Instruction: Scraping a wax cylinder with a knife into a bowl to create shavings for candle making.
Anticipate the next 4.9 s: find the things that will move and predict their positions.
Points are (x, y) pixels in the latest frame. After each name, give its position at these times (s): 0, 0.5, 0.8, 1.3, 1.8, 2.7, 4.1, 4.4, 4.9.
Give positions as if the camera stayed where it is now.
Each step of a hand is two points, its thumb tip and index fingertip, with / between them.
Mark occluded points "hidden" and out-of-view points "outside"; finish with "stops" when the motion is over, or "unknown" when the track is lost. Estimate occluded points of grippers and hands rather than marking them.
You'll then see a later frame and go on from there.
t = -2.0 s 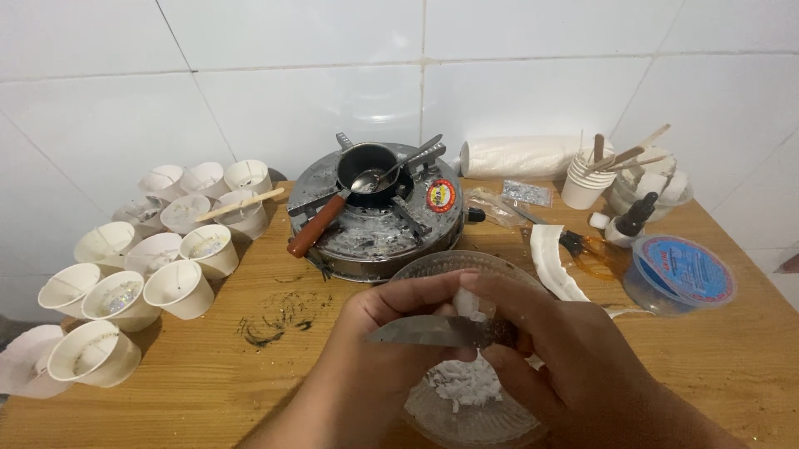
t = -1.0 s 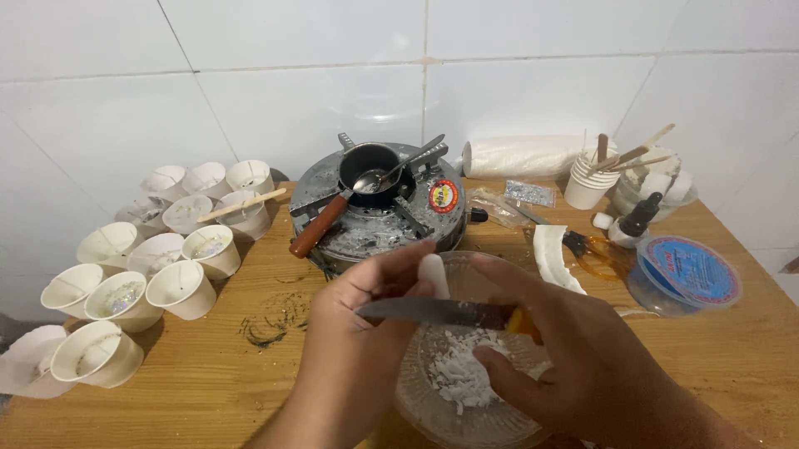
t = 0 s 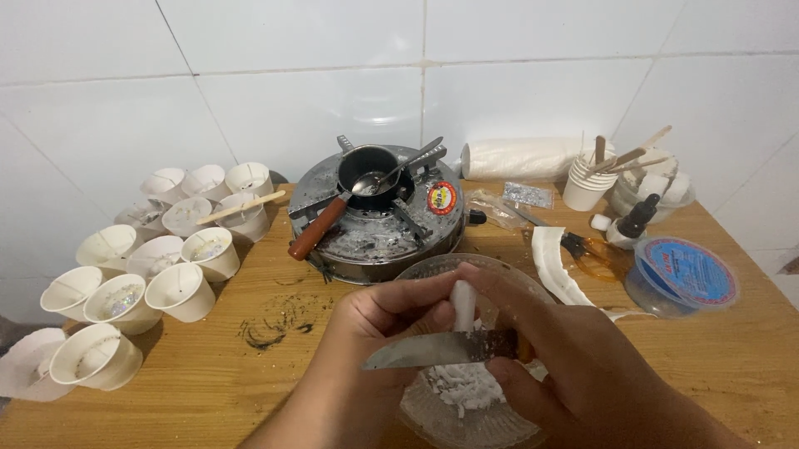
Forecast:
small knife with orange handle: (463, 347) (464, 344) (461, 342) (464, 334) (472, 309) (468, 330) (467, 318) (468, 323) (467, 329)
white wax cylinder: (463, 312) (468, 316) (469, 320) (470, 324) (476, 332) (454, 296) (468, 321) (464, 315) (464, 314)
left hand: (453, 309)/(470, 280) (459, 316)/(472, 285) (472, 329)/(486, 291) (475, 342)/(485, 294) (468, 327)/(480, 319) (458, 298)/(470, 268) (457, 318)/(473, 288) (459, 319)/(466, 284) (465, 335)/(467, 284)
right hand: (503, 369)/(468, 271) (500, 366)/(471, 279) (501, 367)/(469, 284) (497, 353)/(475, 284) (509, 331)/(474, 289) (506, 344)/(479, 263) (505, 343)/(474, 280) (499, 343)/(465, 273) (499, 350)/(466, 274)

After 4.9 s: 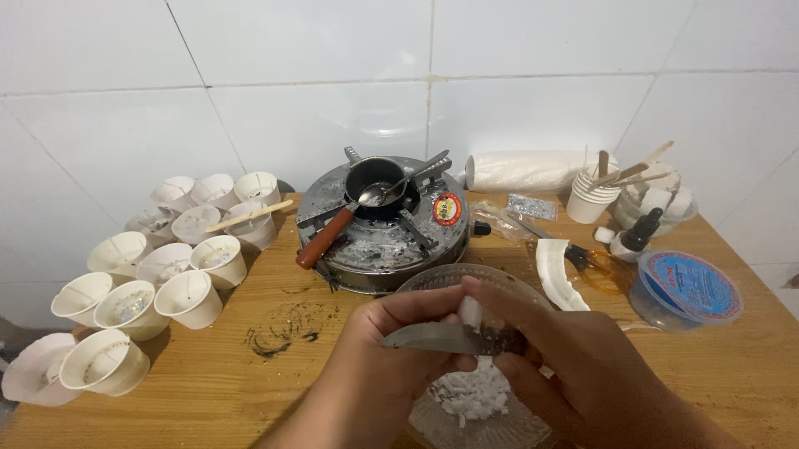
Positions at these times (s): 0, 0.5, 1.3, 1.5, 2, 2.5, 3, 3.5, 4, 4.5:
small knife with orange handle: (473, 339) (483, 319) (474, 334) (475, 327) (471, 348) (477, 331) (474, 336) (476, 334) (472, 351) (471, 353)
left hand: (472, 345)/(473, 295) (466, 332)/(476, 324) (464, 322)/(474, 299) (468, 324)/(480, 302) (462, 316)/(467, 288) (463, 325)/(472, 303) (466, 334)/(471, 299) (471, 334)/(471, 291) (458, 321)/(464, 287) (453, 313)/(467, 282)
right hand: (505, 360)/(472, 285) (517, 342)/(476, 294) (507, 353)/(478, 294) (511, 346)/(477, 294) (508, 363)/(468, 281) (508, 351)/(474, 291) (506, 355)/(469, 287) (506, 351)/(477, 279) (502, 367)/(472, 280) (499, 369)/(468, 278)

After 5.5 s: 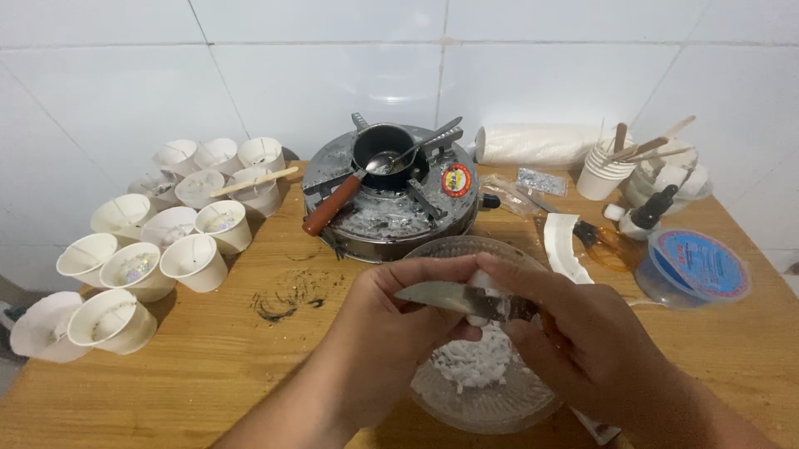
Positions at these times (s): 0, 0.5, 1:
small knife with orange handle: (483, 303) (489, 287) (479, 317)
left hand: (476, 296)/(488, 266) (470, 291)/(486, 266) (471, 300)/(475, 255)
right hand: (516, 325)/(488, 263) (520, 311)/(482, 259) (506, 332)/(478, 246)

